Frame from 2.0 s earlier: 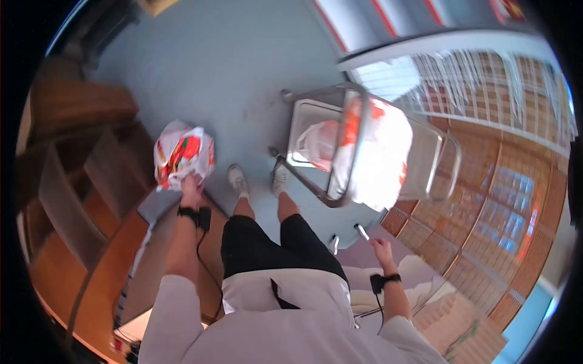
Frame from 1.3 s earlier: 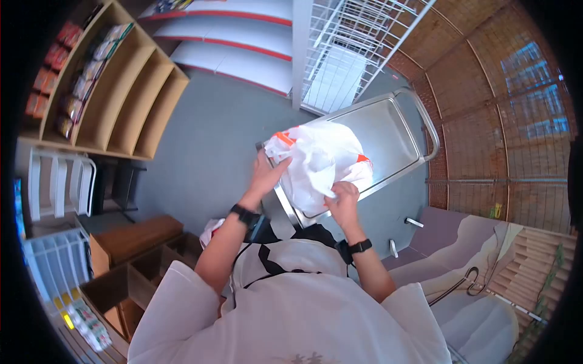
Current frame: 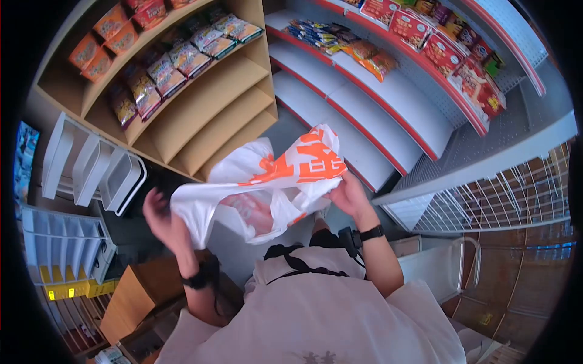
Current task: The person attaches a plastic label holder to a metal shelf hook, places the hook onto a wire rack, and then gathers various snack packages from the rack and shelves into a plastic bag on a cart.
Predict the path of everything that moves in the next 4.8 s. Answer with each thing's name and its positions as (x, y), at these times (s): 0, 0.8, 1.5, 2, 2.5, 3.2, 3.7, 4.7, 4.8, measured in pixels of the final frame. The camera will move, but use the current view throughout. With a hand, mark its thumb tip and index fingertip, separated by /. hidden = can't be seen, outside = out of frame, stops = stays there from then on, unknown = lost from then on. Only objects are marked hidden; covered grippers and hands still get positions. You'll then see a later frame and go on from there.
white plastic bag with orange print: (264, 187) (298, 112) (249, 110) (264, 94) (323, 128) (285, 118) (270, 82) (310, 121) (315, 125)
left hand: (177, 200)/(161, 190) (247, 95)/(252, 97) (223, 95)/(244, 87) (219, 120)/(201, 112) (285, 107)/(286, 105) (273, 77)/(280, 84) (220, 95)/(217, 91) (271, 90)/(277, 102) (273, 88)/(278, 100)
right hand: (336, 168)/(322, 165) (343, 75)/(334, 74) (293, 105)/(295, 111) (308, 89)/(316, 89) (352, 115)/(355, 121) (318, 132)/(320, 135) (311, 74)/(311, 74) (355, 133)/(347, 142) (373, 135)/(361, 136)

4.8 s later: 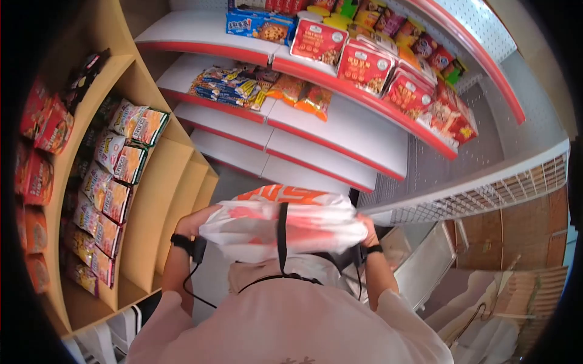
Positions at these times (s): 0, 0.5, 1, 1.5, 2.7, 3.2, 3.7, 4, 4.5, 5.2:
white plastic bag with orange print: (284, 223) (323, 254) (426, 292) (433, 298) (391, 279) (391, 279) (359, 291) (366, 292) (374, 289) (368, 285)
stainless steel cart: (419, 268) (419, 268) (419, 268) (419, 268) (415, 276) (389, 293) (376, 281) stops
left hand: (221, 205)/(232, 212) (270, 224)/(275, 205) (413, 270)/(427, 258) (418, 286)/(429, 281) (349, 283)/(352, 274) (324, 308)/(327, 299) (332, 278)/(355, 271) (340, 280)/(360, 269) (345, 281)/(360, 273) (334, 275)/(360, 264)
right hand: (351, 215)/(337, 216) (370, 268)/(380, 264) (449, 307)/(444, 304) (421, 322)/(428, 324) (354, 314)/(358, 313) (325, 336)/(329, 332) (343, 317)/(363, 306) (357, 315)/(366, 306) (369, 303)/(382, 295) (370, 306)/(384, 296)

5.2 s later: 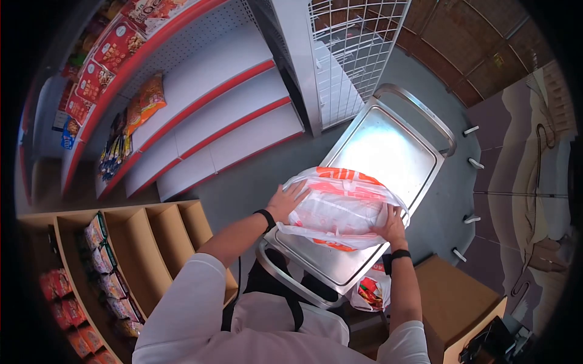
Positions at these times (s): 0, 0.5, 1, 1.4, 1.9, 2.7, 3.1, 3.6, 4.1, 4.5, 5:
white plastic bag with orange print: (342, 207) (335, 213) (357, 214) (339, 221) stops
orange snack bag: (151, 94) (151, 94) (151, 94) (151, 94) (156, 109) (147, 123) (163, 147) (300, 224) (218, 157) (137, 125) (143, 106)
left hand: (288, 223)/(309, 190) (301, 217)/(299, 184) (147, 245)/(149, 242) (124, 203)/(127, 199) (118, 224)/(118, 220) (117, 161)/(124, 155) (152, 163)/(165, 135) (220, 192)/(231, 184) (200, 166)/(214, 156) (130, 137)/(133, 125) (138, 121)/(139, 114)
right hand: (372, 228)/(386, 203) (360, 254)/(363, 233) (359, 263)/(366, 256) (233, 194)/(244, 184) (155, 96)/(160, 88) (149, 125)/(155, 124) (165, 152)/(180, 146) (308, 232)/(309, 222) (223, 156)/(229, 153) (194, 154)/(200, 154) (212, 178)/(214, 177)

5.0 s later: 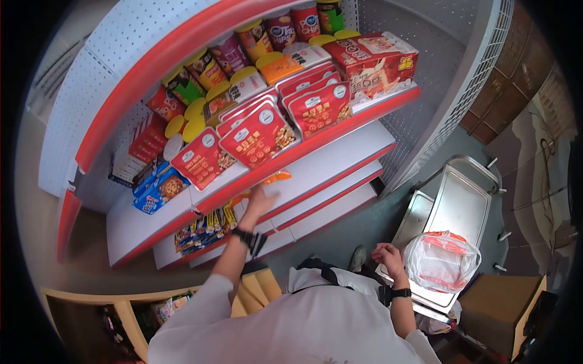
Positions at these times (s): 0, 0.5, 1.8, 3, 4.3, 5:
white plastic bag with orange print: (442, 261) (443, 260) (446, 260) (449, 259) (449, 259) (427, 255)
stack of red nut packets: (258, 133) (260, 132) (251, 138) (376, 254) (438, 262) (425, 219)
red Daily Nuts packet: (203, 158) (203, 158) (203, 158) (205, 157) (407, 271) (413, 261)
left hand: (279, 195)/(270, 186) (250, 139)/(235, 108) (254, 138)/(246, 123) (209, 177)/(191, 168) (420, 271)/(419, 265) (432, 254)/(427, 242)
right hand: (380, 247)/(377, 246) (441, 245)/(439, 246) (434, 229)/(432, 229) (394, 258)/(396, 254) (447, 266)/(444, 267) (453, 284)/(452, 281)

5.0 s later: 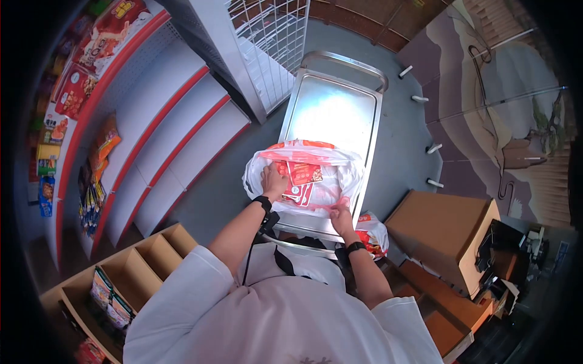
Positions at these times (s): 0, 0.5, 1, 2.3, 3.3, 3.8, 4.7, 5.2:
white plastic bag with orange print: (304, 177) (297, 149) (297, 149) (297, 149) (275, 147) (267, 149) (245, 142) (209, 146)
stainless steel cart: (326, 153) (319, 140) (307, 133) (280, 126) (286, 127) stops
red Daily Nuts packet: (292, 187) (277, 150) (277, 150) (277, 150) (277, 150) (277, 150) hidden hidden
stack of red nut packets: (75, 91) (75, 91) (75, 91) (82, 89) (224, 167) (282, 164) (286, 158) (297, 161)
left hand: (284, 178)/(274, 164) (259, 198)/(252, 184) (230, 205)/(229, 201) (66, 91)/(60, 83) (193, 157)/(197, 154) (254, 159)/(255, 156) (54, 160)/(54, 153) (47, 134)/(37, 120)
right hand: (331, 213)/(332, 208) (333, 231)/(339, 227) (314, 230)/(314, 230) (262, 220)/(264, 227) (292, 180)/(313, 185) (291, 186)/(300, 184) (265, 171)/(280, 145) (224, 186)/(226, 179)

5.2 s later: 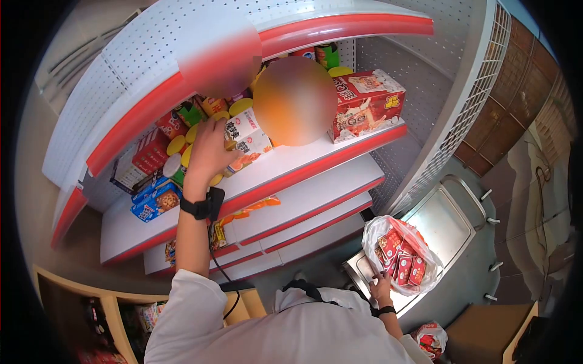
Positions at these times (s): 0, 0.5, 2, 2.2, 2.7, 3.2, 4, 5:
white plastic bag with orange print: (401, 255) (401, 255) (407, 255) (410, 256) (433, 257) (417, 259) (412, 251) (431, 254)
olive and white snack box: (244, 141) (322, 228) (397, 257) (397, 257) (397, 257) (394, 255) hidden hidden
orange and white snack box: (292, 115) (292, 115) (292, 115) (292, 115) (292, 115) (292, 115) (297, 115) (420, 264)
left hand: (236, 152)/(226, 121) (298, 248)/(290, 211) (375, 240)/(365, 231) (383, 240)/(380, 235) (392, 261)/(399, 237) (374, 272)/(385, 245) (286, 121)/(280, 91) (422, 266)/(418, 265)
right hand: (371, 283)/(375, 277) (374, 273)/(372, 252) (439, 280)/(443, 285) (447, 274)/(446, 273) (489, 278)/(492, 275) (406, 259)/(407, 250) (393, 295)/(394, 286) (450, 299)/(454, 295)

